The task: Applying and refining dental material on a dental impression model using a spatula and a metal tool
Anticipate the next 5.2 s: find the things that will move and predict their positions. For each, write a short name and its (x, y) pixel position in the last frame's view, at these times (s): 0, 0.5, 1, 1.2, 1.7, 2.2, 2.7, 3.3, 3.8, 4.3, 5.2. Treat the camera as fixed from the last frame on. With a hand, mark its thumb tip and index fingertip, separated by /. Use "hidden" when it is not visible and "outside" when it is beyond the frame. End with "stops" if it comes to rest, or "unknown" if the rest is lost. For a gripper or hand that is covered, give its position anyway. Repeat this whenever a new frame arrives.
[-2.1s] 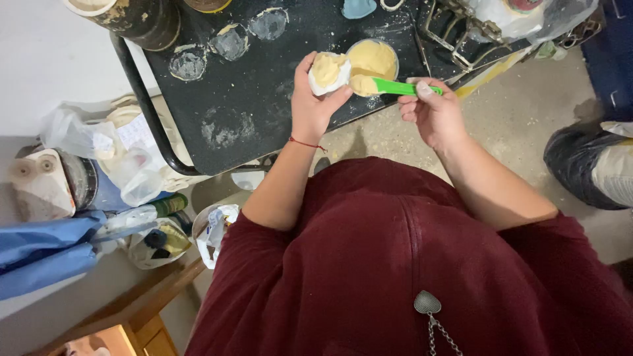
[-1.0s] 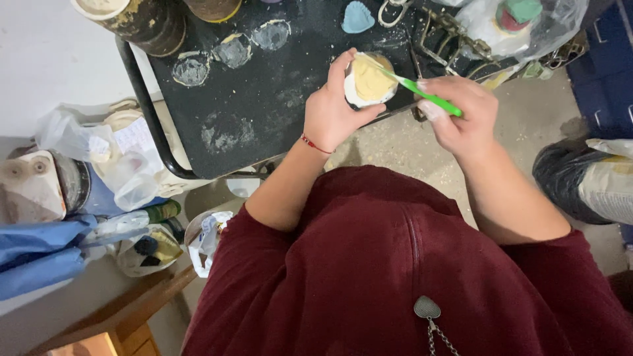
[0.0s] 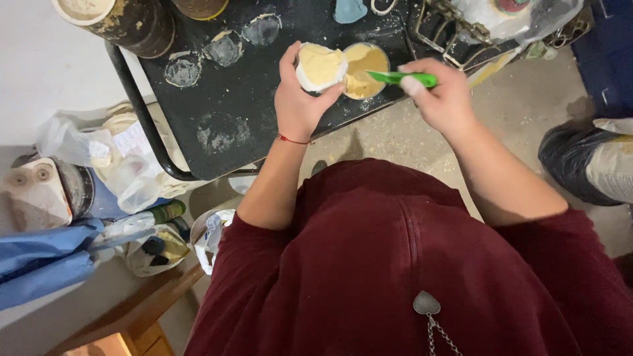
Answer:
white dental cast topped with yellow plaster: (320, 67) (335, 76) (328, 67) (344, 68) (352, 73) (353, 72) (359, 74) (360, 83) (359, 83) (352, 78) (298, 40)
green plastic spatula: (396, 78) (397, 85) (411, 68) (413, 59) (402, 83) (423, 83) (415, 78) (418, 68) (407, 92) (418, 91) (386, 82)
left hand: (339, 86)/(297, 46) (352, 94)/(319, 57) (346, 88)/(306, 45) (356, 93)/(322, 43) (372, 94)/(331, 43) (370, 97)/(329, 45) (372, 102)/(337, 48) (370, 111)/(340, 54) (370, 111)/(341, 53) (366, 106)/(331, 50) (314, 60)/(279, 20)
right hand: (404, 80)/(401, 70) (410, 77)/(405, 79) (439, 67)/(430, 66) (449, 67)/(438, 58) (414, 96)/(410, 85) (444, 103)/(441, 89) (431, 91)/(428, 78) (436, 82)/(432, 67) (430, 106)/(420, 93) (439, 111)/(437, 98) (399, 81)/(400, 70)

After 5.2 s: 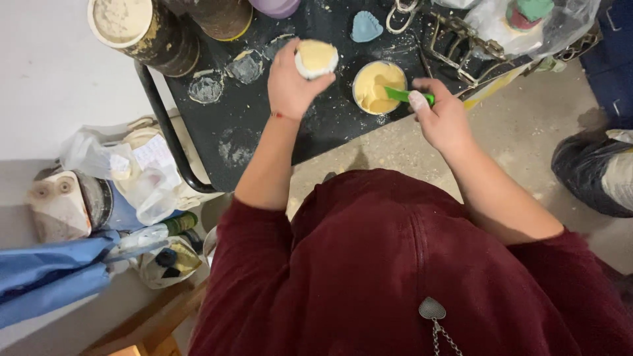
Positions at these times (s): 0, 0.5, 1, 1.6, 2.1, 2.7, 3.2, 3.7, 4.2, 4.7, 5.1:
white dental cast topped with yellow plaster: (316, 58) outside (335, 4) outside outside outside hidden hidden hidden hidden hidden
blue dental model: (365, 27) (365, 27) (365, 27) (365, 27) (367, 21) (439, 110) (487, 137) (477, 142) (436, 145) (352, 133) (293, 120)
metal wax knife with wooden handle: (425, 65) (425, 65) (425, 65) (428, 66) (465, 114) (493, 115) (527, 137) (511, 139) (466, 125) (463, 114) (434, 131)
left hand: (331, 76)/(298, 40) (354, 16)/outside (351, 21)/outside (346, 35)/(382, 5) (363, 46)/(374, 4) (427, 140)/(449, 91) (351, 110)/(356, 84) (339, 81)/(361, 88) (385, 160)/(405, 102) (358, 166)/(346, 100) (301, 142)/(287, 96)
right hand: (415, 95)/(414, 85) (445, 111)/(452, 77) (466, 95)/(446, 95) (434, 97)/(434, 88) (459, 148)/(462, 125) (448, 119)/(451, 134) (495, 142)/(490, 149) (485, 146)/(481, 159) (449, 142)/(448, 149) (493, 70)/(468, 87) (421, 124)/(421, 120)

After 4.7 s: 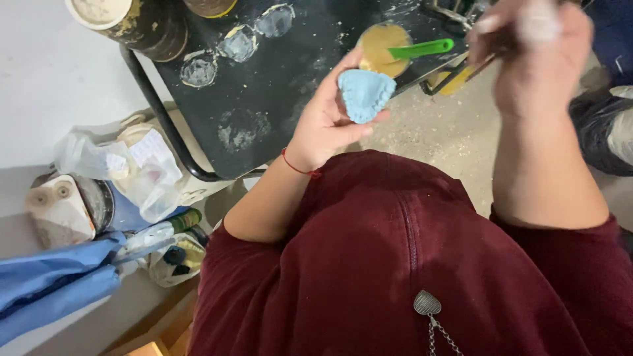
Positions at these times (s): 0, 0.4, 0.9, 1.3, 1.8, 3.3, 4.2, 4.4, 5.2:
blue dental model: (365, 94) (297, 89) (324, 96) (333, 104) (342, 107) (394, 96) (319, 103) (317, 107) (326, 120)
metal wax knife with wooden handle: (490, 57) (452, 87) (427, 76) (431, 70) (438, 66) (508, 82) (435, 128) (441, 129) (453, 137)
left hand: (373, 130)/(357, 56) (308, 112)/(289, 63) (334, 121)/(317, 72) (347, 125)/(322, 82) (360, 127)/(328, 90) (405, 126)/(387, 51) (333, 131)/(306, 51) (332, 136)/(302, 53) (338, 147)/(316, 71)
right hand: (524, 1)/(491, 29) (435, 82)/(434, 78) (410, 79)/(415, 71) (408, 76)/(409, 68) (426, 69)/(428, 63) (500, 86)/(509, 72) (426, 131)/(446, 117) (428, 131)/(447, 115) (436, 136)/(456, 121)

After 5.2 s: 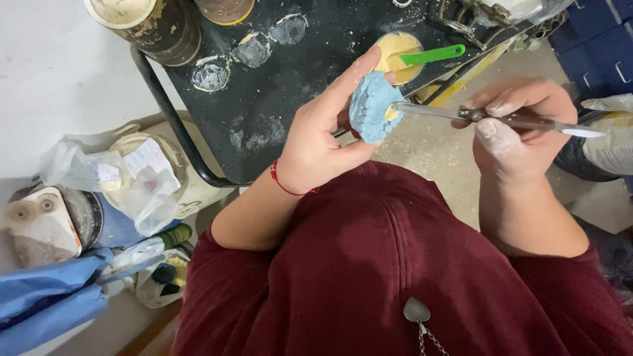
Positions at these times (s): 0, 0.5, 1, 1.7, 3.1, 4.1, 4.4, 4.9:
blue dental model: (375, 107) (372, 107) (355, 99) (354, 86) (343, 79) (372, 81) stops
metal wax knife with wooden handle: (500, 120) (531, 108) (438, 78) (449, 72) (450, 72) (470, 106) (465, 115) (472, 122)
left hand: (381, 136)/(373, 58) (378, 137)/(366, 60) (367, 129)/(341, 63) (366, 117)/(343, 49) (361, 107)/(325, 46) (384, 111)/(360, 38) stops
right hand: (478, 122)/(496, 108) (517, 108)/(537, 93) (424, 68)/(419, 74) (450, 58)/(440, 69) (440, 64)/(435, 62) (468, 108)/(463, 94) (460, 119)/(458, 105) (460, 124)/(459, 112)

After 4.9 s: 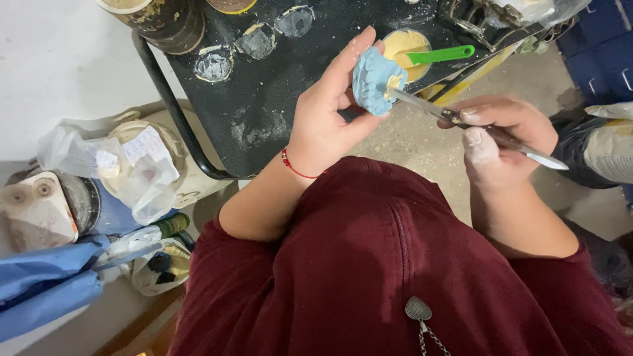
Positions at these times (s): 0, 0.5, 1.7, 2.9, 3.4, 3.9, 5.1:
blue dental model: (378, 82) (375, 79) (350, 72) (366, 72) (364, 74) (362, 74) (359, 71)
metal wax knife with wooden handle: (480, 129) (476, 135) (439, 86) (474, 111) (480, 118) (477, 126) (503, 124)
left hand: (385, 112)/(367, 38) (383, 112)/(365, 35) (359, 100)/(335, 39) (381, 100)/(348, 48) (381, 101)/(347, 53) (379, 100)/(345, 60) (371, 96)/(340, 59)
right hand: (468, 130)/(467, 117) (458, 134)/(459, 127) (429, 77)/(422, 82) (472, 115)/(468, 103) (475, 120)/(474, 107) (469, 126)/(467, 113) (500, 131)/(488, 106)

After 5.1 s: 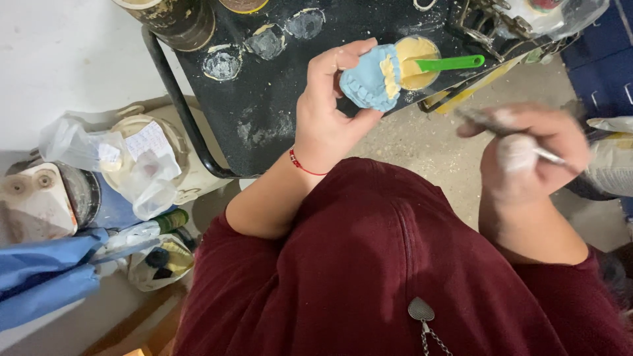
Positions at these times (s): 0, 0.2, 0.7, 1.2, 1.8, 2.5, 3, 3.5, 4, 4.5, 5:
blue dental model: (372, 78) (359, 78) (354, 77) (361, 67) (375, 74) (372, 75) (374, 75) (376, 74) (378, 76) (384, 78) (387, 87)
metal wax knife with wooden handle: (514, 137) (527, 71) (443, 89) (465, 82) (478, 137) (482, 139) (490, 136) (495, 133) (499, 126) (504, 121) (519, 116)
left hand: (382, 104)/(354, 66) (384, 106)/(342, 61) (375, 105)/(349, 52) (373, 99)/(356, 46) (386, 103)/(360, 58) (382, 103)/(360, 58) (380, 104)/(362, 57) (380, 106)/(364, 56) (380, 106)/(367, 57) (385, 110)/(377, 45) (389, 117)/(385, 51)
right hand: (511, 145)/(499, 119) (518, 65)/(523, 57) (432, 81)/(428, 82) (462, 74)/(455, 77) (472, 140)/(474, 126) (468, 142)/(474, 129) (473, 139)/(476, 126) (477, 136)/(477, 121) (479, 125)/(483, 116) (484, 124)/(485, 109) (496, 122)/(495, 107)

